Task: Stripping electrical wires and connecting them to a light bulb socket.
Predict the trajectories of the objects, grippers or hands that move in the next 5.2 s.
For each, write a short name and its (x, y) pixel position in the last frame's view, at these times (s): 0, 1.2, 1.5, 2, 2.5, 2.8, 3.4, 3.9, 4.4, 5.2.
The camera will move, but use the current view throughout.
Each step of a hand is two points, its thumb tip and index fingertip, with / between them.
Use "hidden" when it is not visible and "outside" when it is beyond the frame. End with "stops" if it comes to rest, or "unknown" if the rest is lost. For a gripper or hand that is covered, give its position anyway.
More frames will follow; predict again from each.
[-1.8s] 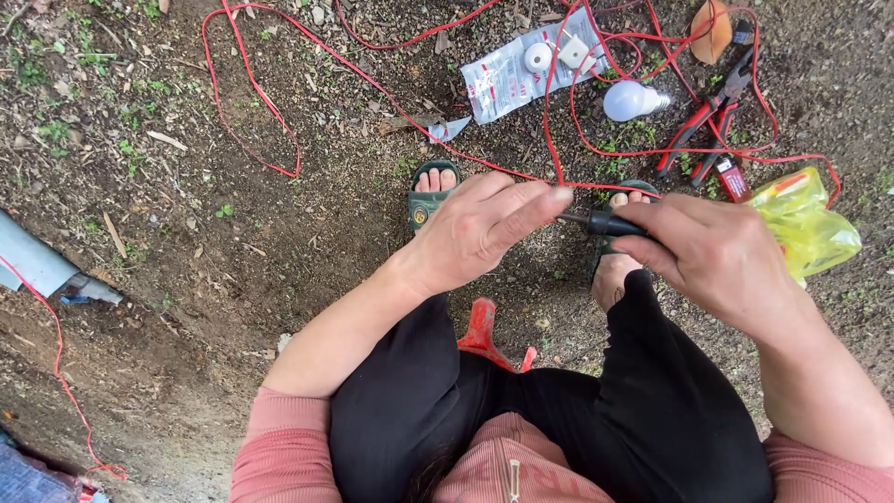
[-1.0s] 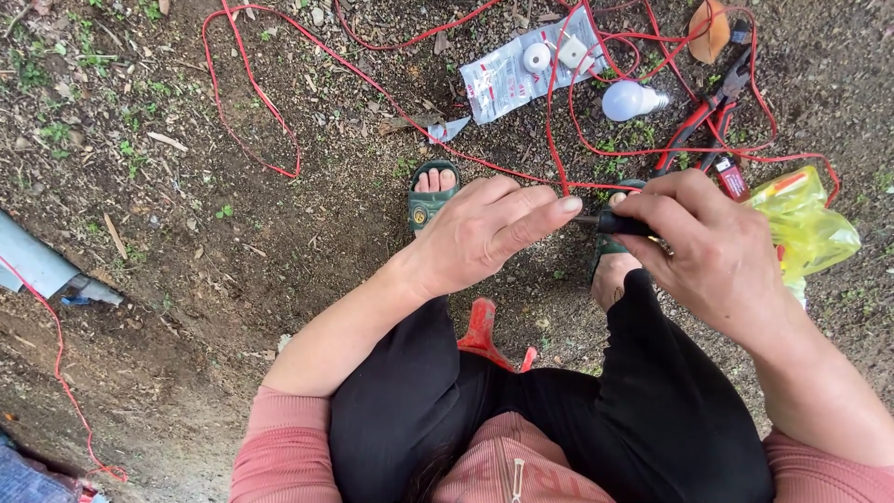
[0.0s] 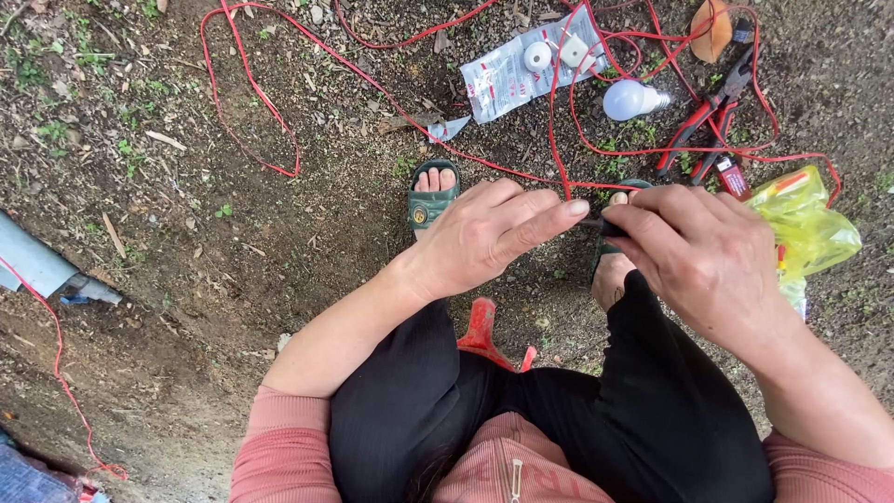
black-handled screwdriver: (609, 225) (604, 219) (604, 229) (594, 259) (593, 261) (614, 240) (625, 247) (682, 238) (660, 220) (664, 139)
white cylindrical bulb socket body: hidden hidden (551, 236) (554, 233) (553, 234) (545, 229) (498, 179) (506, 91) (497, 92) (497, 92)
long red electrical wire: (566, 186) (581, 179) (579, 177) (586, 200) (585, 202) (565, 224) (576, 222) (617, 213) (600, 206) (552, 183)
left hand: (533, 214)/(575, 209) (521, 212)/(579, 210) (526, 218)/(575, 216) (528, 214)/(570, 214) (528, 214)/(567, 217) (533, 222)/(557, 214) (512, 174)/(472, 97) (507, 112)/(512, 53) (557, 186)/(573, 148) (547, 181)/(555, 177)
right hand: (609, 234)/(611, 212) (564, 215)/(569, 206) (562, 218)/(567, 208) (555, 240)/(560, 234) (554, 240)/(560, 237) (566, 227)/(568, 214) (581, 226)/(580, 223) (629, 230)/(626, 227) (610, 211)/(610, 209) (648, 155)/(662, 124)

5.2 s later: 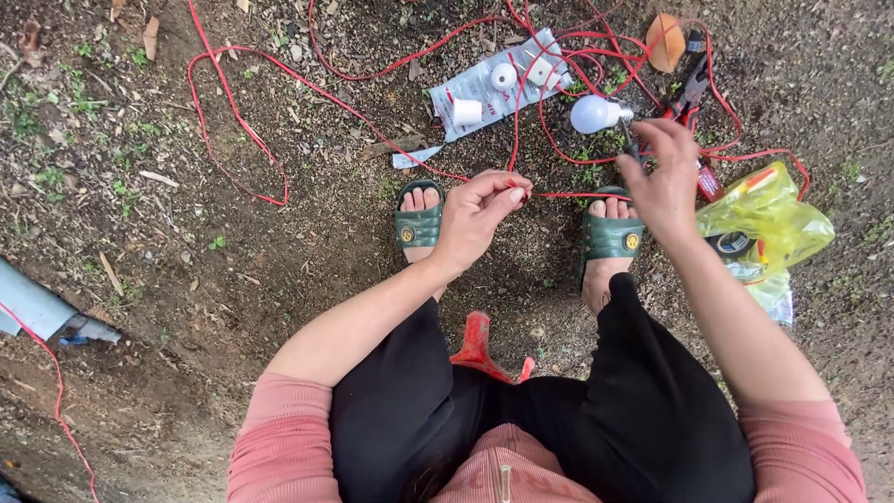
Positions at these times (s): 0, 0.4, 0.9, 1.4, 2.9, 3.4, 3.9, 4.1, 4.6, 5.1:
black-handled screwdriver: (631, 145) (629, 167) (629, 167) (629, 167) (629, 167) (629, 167) (629, 167) (629, 167) (629, 167) hidden
white domed socket cap: (504, 77) (504, 77) (504, 77) (510, 79) (563, 241) (563, 249) (565, 224) (550, 234) (550, 247) (584, 211)
long red electrical wire: (525, 193) (531, 198) (536, 212) (595, 192) (572, 249) (569, 250) (564, 231) (558, 234) (521, 234) (521, 227)
left hand: (520, 192)/(528, 187) (525, 203)/(531, 193) (528, 211)/(529, 210) (491, 103)/(510, 59) (550, 250)/(556, 213) (551, 257)/(562, 221) (543, 239)/(559, 205) (531, 242)/(556, 194) (520, 242)/(540, 167) (472, 220)/(504, 155)
right hand: (619, 161)/(628, 131) (528, 204)/(524, 192) (542, 217)/(544, 211) (602, 187)/(602, 187) (582, 246)/(585, 250) (574, 248)/(581, 251) (573, 237)/(567, 230) (566, 238)/(565, 221) (533, 260)/(540, 219) (555, 228)/(554, 216)

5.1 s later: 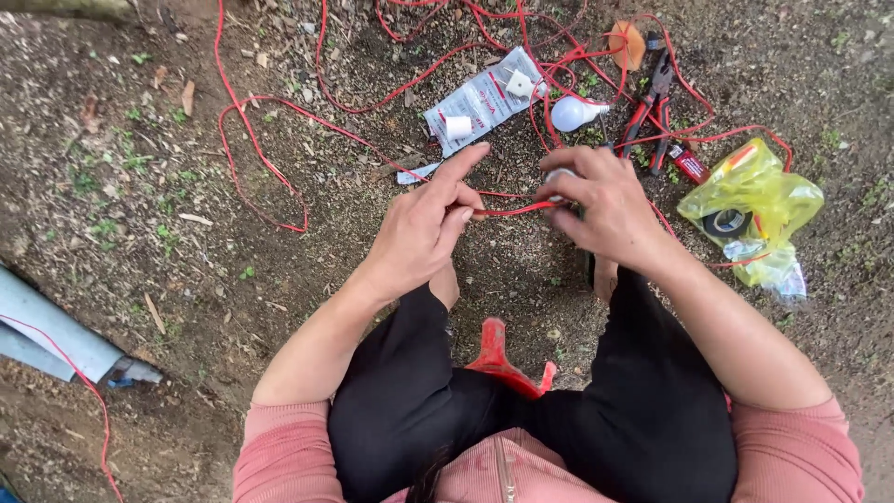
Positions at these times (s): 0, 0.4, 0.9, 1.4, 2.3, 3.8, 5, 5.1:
white domed socket cap: (560, 184) (508, 132) stops
long red electrical wire: (510, 211) (502, 147) (523, 175) (565, 219) (565, 220) (558, 217) (576, 242) (576, 239)
left hand: (463, 206)/(480, 141) (481, 189)/(421, 79) (517, 187)/(526, 176) (563, 227)/(564, 226) (558, 235)/(559, 235) (554, 226)/(557, 224) (568, 249)/(571, 258) (567, 245)/(571, 254)
right hand: (545, 213)/(542, 202) (521, 159)/(509, 154) (530, 200)/(539, 175) (576, 218)/(580, 209) (578, 235)/(582, 224) (599, 225)/(581, 200) (586, 235)/(583, 230) (583, 227)/(586, 221)

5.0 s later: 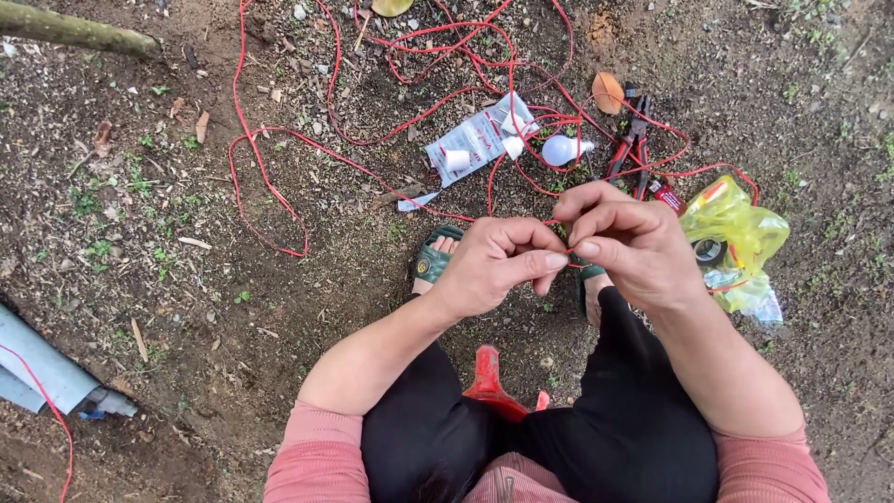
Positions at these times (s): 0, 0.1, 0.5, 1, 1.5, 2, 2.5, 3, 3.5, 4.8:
long red electrical wire: (570, 253) (570, 250) (564, 246) (565, 248) (565, 252) (568, 265) (569, 257) (562, 250) (565, 269) (549, 224)
left hand: (564, 258)/(566, 267) (563, 255)/(566, 263) (556, 250)/(559, 257) (555, 255)/(553, 261) (556, 259)/(556, 264) (562, 267)/(568, 273) (560, 261)/(567, 267) (553, 257)/(556, 261) (557, 269)/(556, 279) (536, 237)/(543, 241)
right hand: (579, 247)/(576, 244) (576, 239)/(578, 235) (593, 231)/(579, 207) (572, 249)/(570, 237) (600, 237)/(585, 229) (575, 263)/(570, 256) (570, 250)/(571, 245) (589, 239)/(577, 244) (589, 245)/(586, 268) (575, 227)/(570, 220)

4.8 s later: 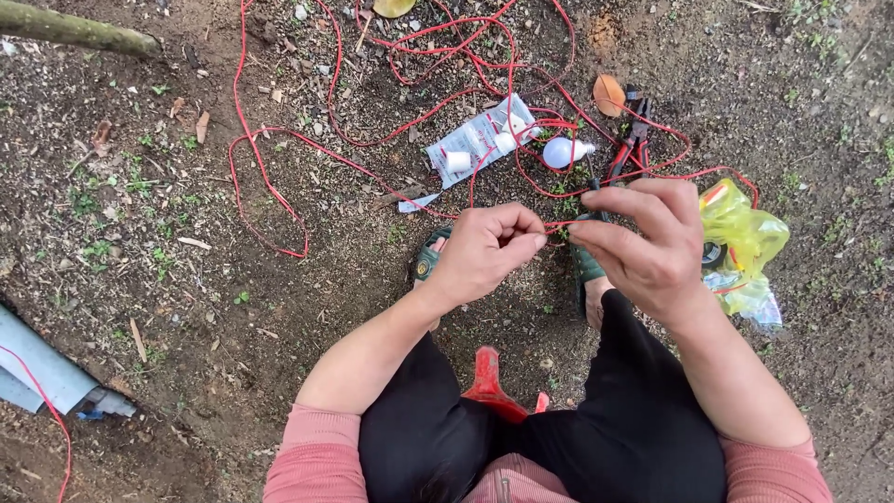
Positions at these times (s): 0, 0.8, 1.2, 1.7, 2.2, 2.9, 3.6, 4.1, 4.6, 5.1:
long red electrical wire: (552, 228) (561, 243) (556, 252) (559, 245) (562, 246) (561, 244) (565, 239) (563, 242) (540, 236) (538, 224)
left hand: (539, 241)/(545, 245) (547, 250)/(553, 249) (551, 257)/(555, 258) (553, 254)/(555, 255) (557, 251)/(560, 250) (555, 242)/(558, 243) (564, 252)/(564, 255) (558, 247)/(558, 249) (541, 241)/(543, 244) (536, 231)/(538, 233)
right hand: (578, 231)/(572, 225) (579, 239)/(576, 229) (572, 247)/(565, 247) (582, 239)/(566, 223) (586, 236)/(573, 205) (566, 247)/(573, 241) (573, 237)/(568, 229) (570, 234)/(575, 226) (638, 202)/(640, 195) (624, 212)/(628, 208)

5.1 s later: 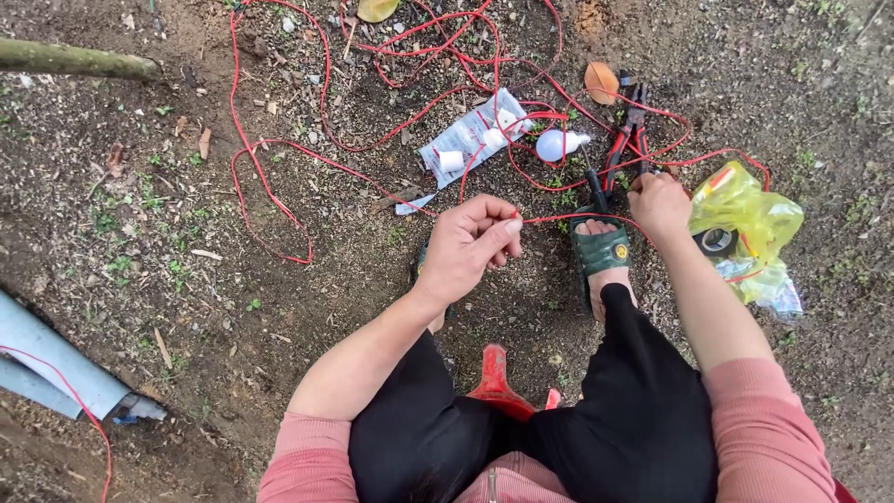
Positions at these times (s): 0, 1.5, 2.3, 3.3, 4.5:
long red electrical wire: (520, 217) (535, 250) (543, 252) (525, 240) (521, 221)
left hand: (518, 223)/(520, 225) (531, 245)/(529, 260) (535, 249)/(541, 259) (546, 251)/(546, 219) (506, 197)/(510, 212)
right hand: (629, 198)/(634, 193) (646, 172)/(646, 180) (663, 166)/(661, 179) (558, 253)/(539, 236) (542, 236)/(545, 233)

